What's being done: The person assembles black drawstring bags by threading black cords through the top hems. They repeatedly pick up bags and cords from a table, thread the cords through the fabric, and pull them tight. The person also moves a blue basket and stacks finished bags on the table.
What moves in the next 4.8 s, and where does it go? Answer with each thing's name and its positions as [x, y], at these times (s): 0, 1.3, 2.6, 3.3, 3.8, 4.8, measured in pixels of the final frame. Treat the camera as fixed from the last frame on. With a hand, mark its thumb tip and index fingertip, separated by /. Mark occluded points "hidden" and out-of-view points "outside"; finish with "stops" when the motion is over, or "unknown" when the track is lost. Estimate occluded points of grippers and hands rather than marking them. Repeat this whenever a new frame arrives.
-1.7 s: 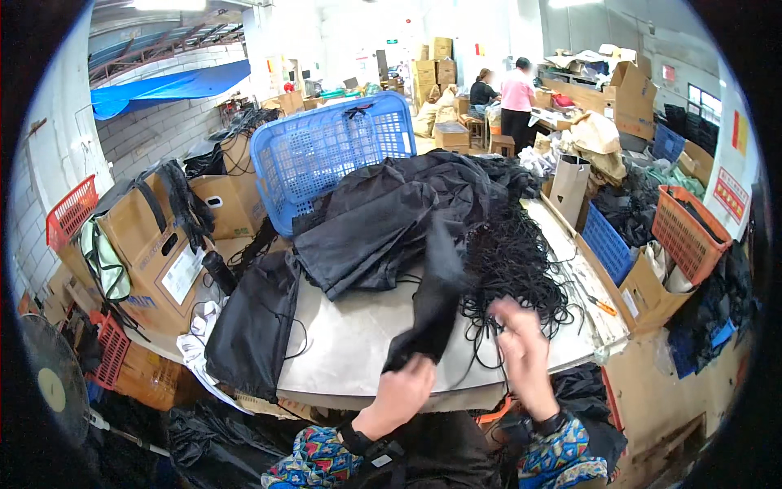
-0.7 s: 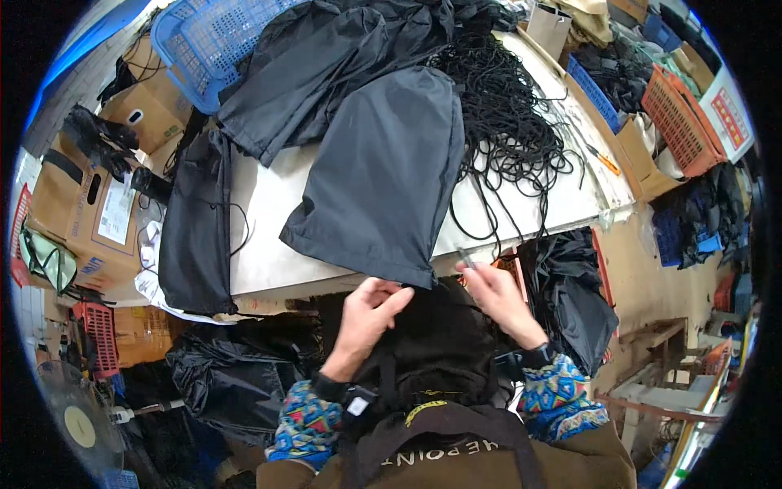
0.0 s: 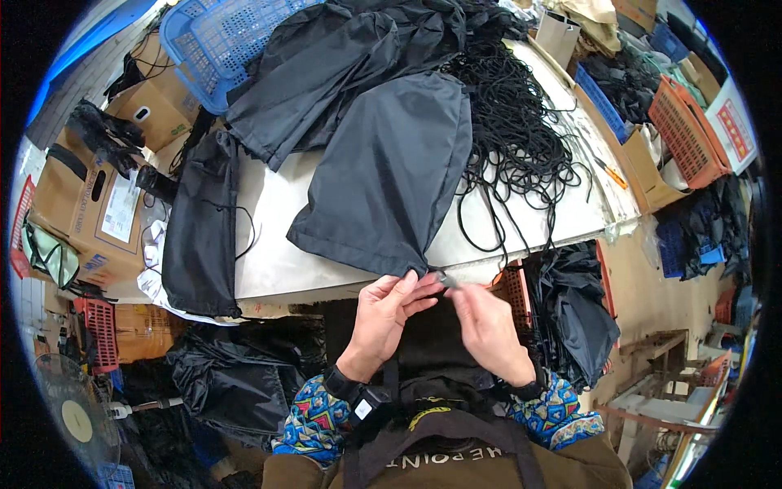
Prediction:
black nylon drawstring bag: [389, 177] [372, 178] [467, 150] [421, 159] [421, 159] [380, 172]
black drawstring cord: [442, 280] [426, 295] [494, 223] [519, 254] hidden hidden
long metal threading needle: [452, 285] [437, 298] [518, 166] [579, 221] [556, 245] [523, 277]
left hand: [410, 275]/[423, 278] [388, 273]/[395, 275] [456, 273]/[446, 272] [388, 236]/[376, 224] [370, 262]/[367, 255] [287, 265]/[288, 242]
right hand: [455, 296]/[454, 286] [445, 314]/[442, 298] [529, 186]/[494, 176] [580, 235]/[573, 212] [579, 217]/[571, 194] [454, 268]/[453, 255]

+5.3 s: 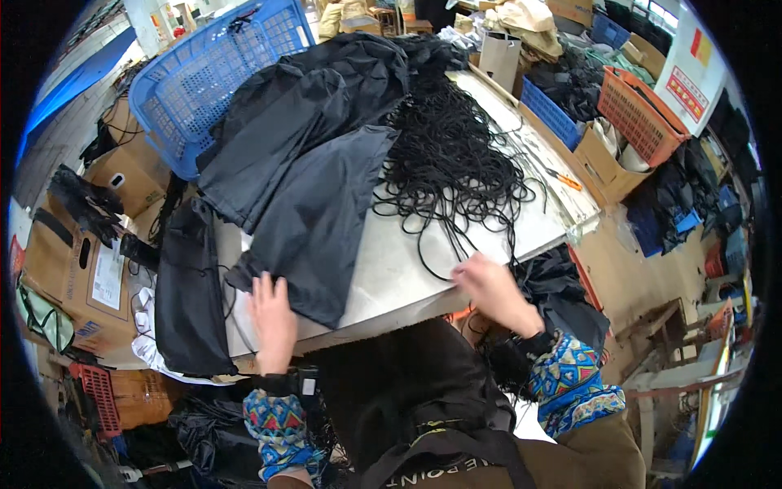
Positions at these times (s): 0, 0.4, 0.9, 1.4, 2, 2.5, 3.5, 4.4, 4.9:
black nylon drawstring bag: [315, 226] [365, 229] [335, 241] [335, 241] [335, 241] [335, 241] [335, 241] [343, 240] [343, 235]
black drawstring cord: [230, 300] [282, 292] [233, 302] stops
black drawstring cord: [455, 251] [464, 274] [451, 280] [433, 311] [364, 354] [384, 327] [302, 387] [373, 317] [380, 307]
long metal threading needle: [492, 297] [493, 297] [506, 282] [483, 311] [427, 320] [400, 334] [398, 440] [381, 319] [388, 309]
left hand: [285, 306]/[285, 281] [348, 305]/[361, 278] [454, 331]/[443, 284] [386, 388]/[376, 303] [306, 334]/[323, 333] [355, 342]/[361, 336] [266, 323]/[267, 313] [352, 319]/[358, 331] [356, 316]/[369, 316]
right hand: [456, 284]/[457, 278] [473, 291]/[477, 289] [459, 300]/[455, 304] [439, 329]/[440, 333] [422, 330]/[416, 326] [410, 339]/[401, 330] [419, 431]/[394, 431] [381, 341]/[386, 323] [396, 323]/[394, 311]

